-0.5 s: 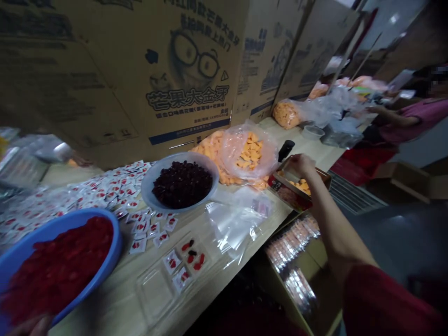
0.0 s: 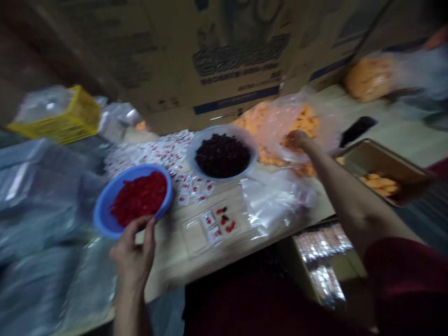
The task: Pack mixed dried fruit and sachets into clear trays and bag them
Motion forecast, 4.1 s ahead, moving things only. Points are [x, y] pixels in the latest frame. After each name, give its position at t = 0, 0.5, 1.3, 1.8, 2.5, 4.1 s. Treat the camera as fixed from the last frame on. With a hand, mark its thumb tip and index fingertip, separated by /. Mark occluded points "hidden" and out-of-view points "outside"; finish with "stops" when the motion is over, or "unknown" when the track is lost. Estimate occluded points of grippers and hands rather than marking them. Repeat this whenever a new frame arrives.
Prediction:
orange mango piece: hidden [302, 134] [179, 245] [187, 241] [185, 234] [195, 232]
left hand: [150, 227]/[148, 222] [133, 237]/[131, 234] [156, 253]/[162, 250] [190, 248]/[194, 241] [176, 233]/[179, 229] [190, 237]/[191, 225]

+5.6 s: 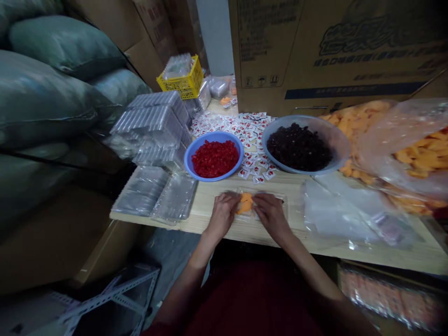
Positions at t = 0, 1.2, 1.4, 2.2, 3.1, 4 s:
clear compartment tray: [260, 205] [260, 205] [260, 205] [260, 205] [260, 205] [262, 196]
orange mango piece: [246, 199] [246, 196] [246, 196] [246, 196] [246, 196] [248, 189]
orange mango piece: [244, 207] [244, 205] [244, 205] [244, 205] [244, 205] [246, 196]
clear plastic lid: hidden [180, 195] [181, 194] [179, 195] [236, 199] [263, 195]
left hand: [240, 205]/[245, 202] [188, 193]/[188, 197] [191, 190]/[191, 196] [185, 192]/[186, 193] [221, 204]/[223, 193] [243, 186]/[242, 184]
right hand: [256, 204]/[251, 200] [263, 217]/[258, 212] [266, 216]/[260, 211] [268, 222]/[263, 216] [277, 218]/[279, 209] [283, 205]/[286, 197]

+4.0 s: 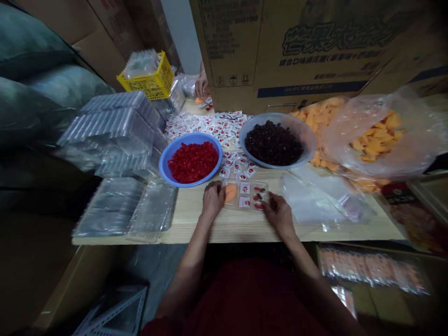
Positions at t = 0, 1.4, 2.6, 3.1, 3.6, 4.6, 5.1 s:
clear compartment tray: [245, 196] [229, 204] [235, 207] [242, 208] [247, 208] [267, 216] [274, 214]
orange mango piece: [230, 190] [216, 204] [220, 210] [226, 210] [231, 211] [249, 215] [256, 214]
orange mango piece: [230, 198] [218, 218] [222, 223] [229, 223] [234, 224] [253, 228] [261, 227]
clear plastic lid: [245, 195] [229, 203] [235, 206] [241, 207] [247, 207] [267, 215] [273, 212]
small white and red sachet: [245, 189] [228, 194] [232, 200] [238, 201] [244, 201] [265, 208] [271, 207]
small white and red sachet: [245, 203] [233, 209] [238, 215] [245, 216] [251, 216] [273, 225] [280, 222]
left hand: [225, 188]/[225, 186] [221, 213]/[221, 202] [224, 219]/[224, 207] [231, 219]/[231, 207] [236, 219]/[236, 208] [260, 221]/[256, 212] [265, 219]/[262, 212]
right hand: [264, 202]/[267, 193] [292, 202]/[300, 197] [300, 212]/[300, 215] [296, 217]/[297, 220] [296, 217]/[293, 217] [303, 218]/[299, 218] [298, 219]/[295, 223]

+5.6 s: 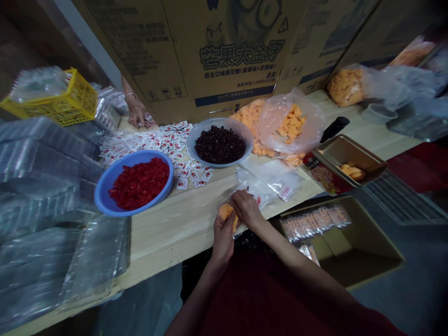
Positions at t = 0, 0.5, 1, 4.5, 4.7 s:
clear compartment tray: [239, 203] [257, 200] [258, 194] hidden hidden
orange mango piece: [225, 210] [247, 208] [247, 199] hidden hidden
orange mango piece: [234, 221] [256, 217] hidden hidden hidden
clear plastic lid: [239, 203] [257, 199] [258, 193] hidden hidden
clear compartment tray: hidden hidden hidden outside [35, 248]
left hand: [236, 212]/[233, 207] [250, 219]/[250, 219] [241, 213]/[232, 221] outside [17, 290]/[33, 287]
right hand: [235, 200]/[233, 205] [259, 203]/[257, 207] [252, 210]/[249, 215] unknown

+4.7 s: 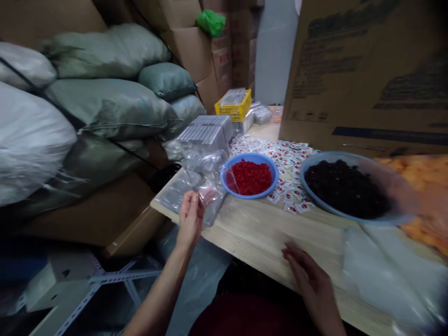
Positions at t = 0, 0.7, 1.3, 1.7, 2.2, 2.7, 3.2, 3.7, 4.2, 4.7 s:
clear compartment tray: [206, 182] [283, 251] [295, 245] stops
red dried fruit piece: hidden hidden hidden [257, 177] [256, 176] [310, 239] stops
dark dried fruit piece: hidden hidden hidden [347, 190] [369, 193] [316, 237] [319, 241] stops
red dried fruit piece: hidden hidden hidden hidden hidden hidden hidden [246, 171] [308, 251] [307, 253]
left hand: [199, 198]/[199, 200] [269, 202]/[269, 199] [253, 185]/[254, 184] [259, 177]/[256, 179] [261, 180]/[258, 180] [314, 239]/[315, 242] [252, 185]/[252, 181] [256, 174]/[254, 173] [319, 253]/[321, 255] [256, 181]/[254, 178]
right hand: [291, 262]/[289, 248] [315, 256]/[318, 245] [357, 199]/[350, 194] [348, 194]/[342, 191] [367, 200]/[362, 195] [320, 240]/[316, 241] [368, 220]/[360, 214] [351, 194]/[343, 193] [347, 197]/[348, 193] [349, 199]/[345, 195]

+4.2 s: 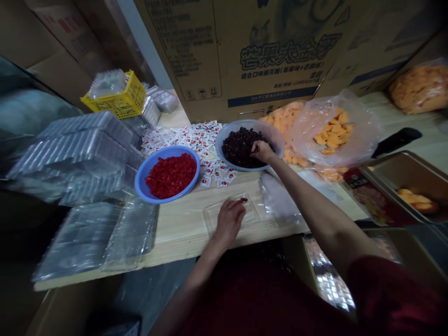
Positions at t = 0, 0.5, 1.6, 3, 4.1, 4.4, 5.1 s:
dark dried fruit piece: hidden [252, 156] [250, 190] [245, 211] stops
red dried fruit piece: hidden hidden hidden hidden [184, 164] [245, 222] [246, 218]
left hand: [245, 211]/[247, 212] [176, 180]/[175, 177] [180, 185]/[179, 183] [189, 174]/[187, 165] [189, 170]/[190, 168] [246, 224]/[249, 225] [221, 186]/[224, 185]
right hand: [253, 157]/[252, 154] [253, 158]/[251, 156] [251, 187]/[252, 189] [248, 218]/[242, 209] [259, 218]/[254, 215] [256, 224]/[251, 219] [231, 184]/[227, 181]

